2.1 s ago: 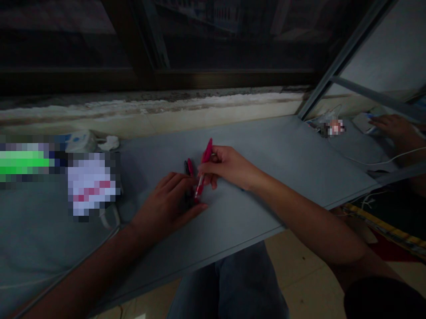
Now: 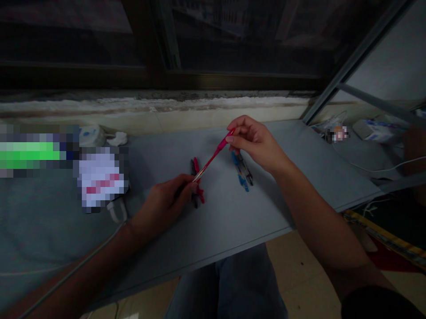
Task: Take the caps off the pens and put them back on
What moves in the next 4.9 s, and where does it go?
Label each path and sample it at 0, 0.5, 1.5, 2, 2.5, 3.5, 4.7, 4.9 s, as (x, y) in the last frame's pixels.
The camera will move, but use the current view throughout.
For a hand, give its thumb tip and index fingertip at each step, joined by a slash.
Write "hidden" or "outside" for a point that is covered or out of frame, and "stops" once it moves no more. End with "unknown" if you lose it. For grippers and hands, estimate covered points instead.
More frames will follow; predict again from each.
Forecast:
red pen with clear barrel: (203, 170) (202, 171) (197, 173) (203, 176) (203, 182) (213, 183) (213, 184) (214, 186)
left hand: (194, 185)/(197, 188) (195, 185)/(197, 188) (192, 184)/(194, 186) (195, 187)/(197, 187) (198, 191)/(200, 193) (210, 215)/(218, 216) (210, 217)/(219, 221) (210, 218)/(221, 221)
right hand: (223, 141)/(229, 134) (229, 135)/(230, 134) (220, 156)/(224, 156) (217, 156)/(242, 171) (212, 162)/(236, 169) (205, 163)/(221, 170) (207, 165)/(219, 175) (207, 167)/(219, 176)

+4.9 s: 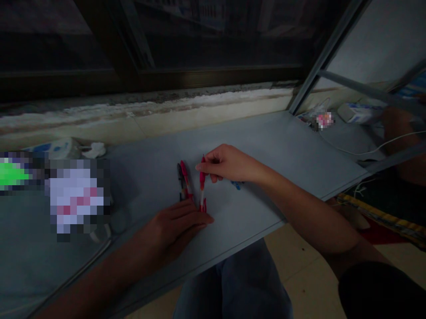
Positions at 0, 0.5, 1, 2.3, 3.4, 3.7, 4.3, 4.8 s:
red pen with clear barrel: (202, 190) (203, 184) (223, 168) hidden (222, 174) stops
red pen with clear barrel: (188, 183) (188, 183) (188, 183) (191, 174) (187, 180) (190, 181) (184, 179) (180, 178)
left hand: (200, 224)/(212, 225) (200, 219)/(213, 215) (193, 208)/(200, 202) (182, 195)/(183, 196) (173, 193)/(178, 192) (174, 193)/(178, 206) (171, 188)/(172, 208) (170, 187)/(176, 197)
right hand: (192, 170)/(207, 178) (193, 168)/(208, 174) (213, 153)/(222, 157) (176, 169)/(196, 172) (179, 157)/(214, 179) (184, 184)/(206, 184) (199, 173)/(200, 164) (199, 158)/(199, 146)

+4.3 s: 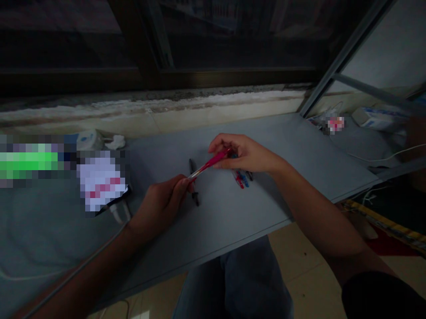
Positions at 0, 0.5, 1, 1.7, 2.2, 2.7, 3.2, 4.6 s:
red pen with clear barrel: (198, 173) (194, 172) (192, 170) (198, 169) (198, 170) (194, 172) (195, 175) (204, 181)
left hand: (187, 180)/(185, 199) (185, 179)/(188, 190) (186, 178)/(189, 186) (193, 183)/(193, 179) (191, 184)/(193, 180) (189, 183)/(194, 181) (191, 184)/(195, 184) (202, 200)/(208, 184)
right hand: (213, 167)/(214, 159) (213, 154)/(213, 143) (211, 150)/(218, 145) (222, 132)/(225, 127) (219, 138)/(221, 133) (213, 151)/(213, 144) (213, 159)/(219, 157) (205, 146)/(222, 163)

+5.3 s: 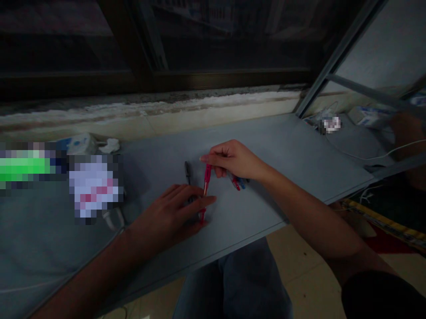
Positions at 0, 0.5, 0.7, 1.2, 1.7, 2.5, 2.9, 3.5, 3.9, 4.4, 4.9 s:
red pen with clear barrel: (206, 190) (206, 195) (206, 193) (206, 193) (207, 193) (209, 194) (205, 189) (196, 185) (198, 185) (223, 168) (226, 178)
left hand: (204, 217)/(214, 202) (208, 225)/(214, 214) (208, 226)/(213, 216) (208, 226)/(214, 215) (208, 226)/(213, 217) (210, 227)/(213, 219) (207, 224)/(210, 212) (203, 218)/(205, 206) (205, 221)/(207, 207) (198, 197)/(189, 200) (193, 192)/(185, 205)
right hand: (196, 160)/(215, 172) (194, 178)/(210, 180) (193, 181)/(207, 185) (193, 188)/(209, 193) (196, 191)/(213, 200) (199, 194)/(218, 204) (195, 196)/(213, 194) (193, 187)/(198, 185) (193, 178)/(199, 178) (213, 157)/(219, 160) (197, 169)/(214, 174)

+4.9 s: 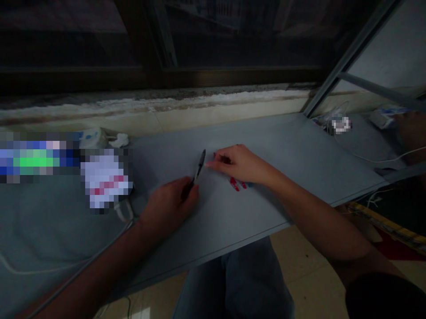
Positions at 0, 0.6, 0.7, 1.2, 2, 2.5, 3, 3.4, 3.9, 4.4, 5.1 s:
black pen with gray grip: (196, 176) (207, 179) (205, 182) (209, 185) (199, 175) (199, 175) (196, 173) (200, 168) (199, 169) (197, 174) (197, 177)
left hand: (199, 188)/(191, 201) (206, 193)/(193, 198) (202, 191)/(194, 198) (198, 193)/(187, 222) (192, 185)/(189, 200) (195, 183)/(200, 183) (187, 180)/(190, 186) (189, 179)/(192, 185) (190, 179)/(193, 185) (191, 183)/(193, 187) (193, 183)/(194, 186)
right hand: (205, 165)/(220, 171) (201, 144)/(215, 171) (200, 146)/(216, 173) (208, 188)/(224, 176) (216, 164)/(215, 148) (218, 158)/(218, 146) (219, 159)/(220, 148) (222, 143)/(224, 133) (223, 135)/(225, 128) (212, 159)/(216, 152) (212, 158)/(225, 165)

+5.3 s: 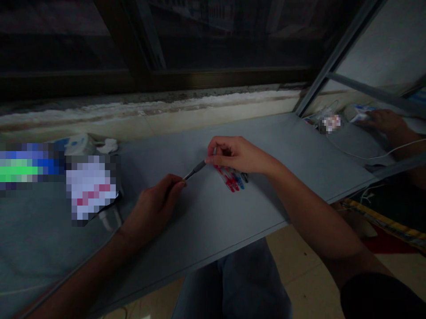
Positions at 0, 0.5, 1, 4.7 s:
right hand: (203, 161)/(213, 162) (200, 157)/(225, 169) (199, 162)/(217, 172) (133, 220)/(161, 216)

